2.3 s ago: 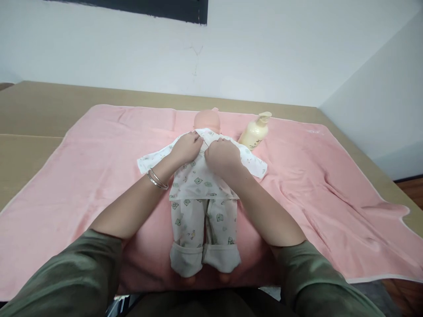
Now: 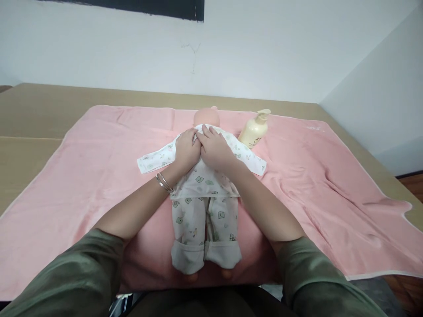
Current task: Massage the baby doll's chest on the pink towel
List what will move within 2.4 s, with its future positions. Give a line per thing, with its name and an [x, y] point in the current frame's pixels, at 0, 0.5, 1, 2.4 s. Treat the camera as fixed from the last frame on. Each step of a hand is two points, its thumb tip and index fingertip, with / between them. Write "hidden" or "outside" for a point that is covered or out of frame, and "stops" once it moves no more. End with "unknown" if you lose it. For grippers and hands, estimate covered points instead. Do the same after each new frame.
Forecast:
left hand: [199, 135]/[205, 134] [238, 118]/[245, 116] [234, 101]/[250, 98] [200, 104]/[219, 104]
right hand: [204, 143]/[196, 135] [269, 98]/[270, 63] [246, 110]/[250, 92] [243, 114]/[244, 109]

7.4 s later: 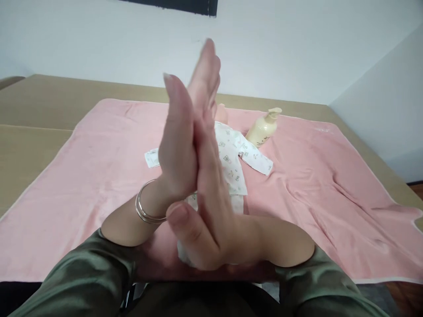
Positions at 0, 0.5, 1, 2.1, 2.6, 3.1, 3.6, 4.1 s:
baby doll in white patterned pajamas: [228, 179] [228, 179] [228, 179] [213, 180] stops

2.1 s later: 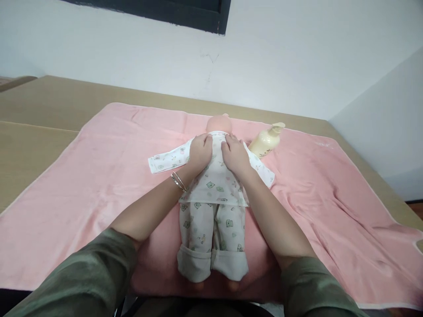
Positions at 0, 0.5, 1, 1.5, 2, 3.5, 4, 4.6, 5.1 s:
left hand: [209, 135]/[213, 145] [205, 136]/[211, 136] [205, 137]/[212, 138] [204, 142]/[211, 138] [212, 144]/[213, 141] [213, 143]/[213, 148] [215, 150]/[215, 148] stops
right hand: [224, 141]/[222, 136] [223, 139]/[226, 136] [213, 149]/[212, 136] [213, 151]/[206, 141] [221, 146]/[228, 145] [223, 149]/[221, 157] [220, 144]/[222, 144] [223, 152]/[220, 156] [223, 147]/[223, 150]

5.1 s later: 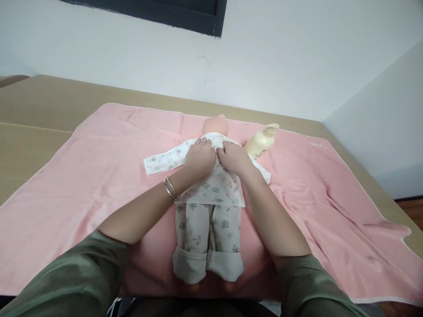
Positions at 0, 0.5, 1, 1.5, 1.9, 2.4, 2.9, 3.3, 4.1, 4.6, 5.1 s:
left hand: [211, 147]/[211, 146] [210, 144]/[209, 139] [211, 146]/[209, 136] [208, 143]/[211, 140] [215, 152]/[211, 141] [207, 140]/[208, 137] [209, 145]/[211, 141] [209, 141]/[210, 137] [202, 119]/[205, 126] [206, 121]/[209, 129] [205, 125]/[208, 130]
right hand: [219, 147]/[219, 150] [218, 143]/[221, 141] [217, 143]/[221, 140] [214, 148]/[218, 138] [219, 142]/[223, 137] [212, 154]/[212, 140] [213, 150]/[217, 139] [217, 144]/[212, 133] [211, 148]/[206, 135] [206, 151]/[204, 138] [215, 145]/[210, 135]

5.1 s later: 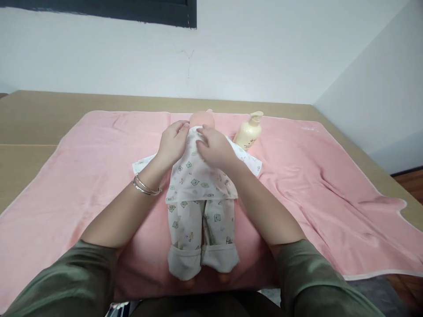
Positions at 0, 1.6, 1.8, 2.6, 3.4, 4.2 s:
left hand: [186, 121]/[192, 126] [230, 99]/[249, 107] [227, 100]/[244, 109] [138, 99]/[172, 80] [141, 109]/[176, 84] unknown
right hand: [200, 140]/[195, 131] [245, 112]/[241, 115] [242, 112]/[239, 115] [237, 119]/[240, 118] [227, 128]/[232, 116] [128, 178]/[144, 106]

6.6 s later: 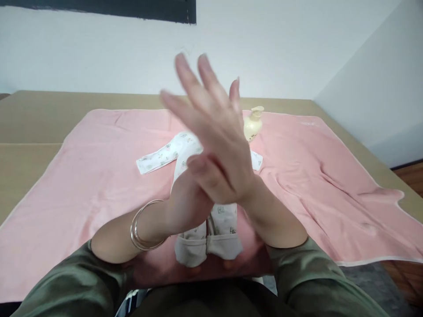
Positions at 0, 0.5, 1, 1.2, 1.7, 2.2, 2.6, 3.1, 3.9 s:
baby doll in white patterned pajamas: [185, 167] [185, 167] [185, 167] [185, 167] [185, 167] [185, 167] [203, 179] stops
left hand: [218, 163]/[251, 142] [149, 107]/[183, 73] [215, 155]/[235, 144] [212, 160]/[244, 110] [206, 142]/[211, 92] [230, 146]/[243, 116] [200, 133]/[202, 121] [192, 133]/[197, 135] [191, 134]/[196, 135]
right hand: [171, 152]/[155, 91] [110, 262]/[145, 116] [209, 151]/[187, 85] [209, 154]/[204, 80] [213, 127]/[179, 92] [270, 96]/[247, 59] [234, 114]/[216, 98] [202, 140]/[193, 133] [206, 135]/[217, 127]

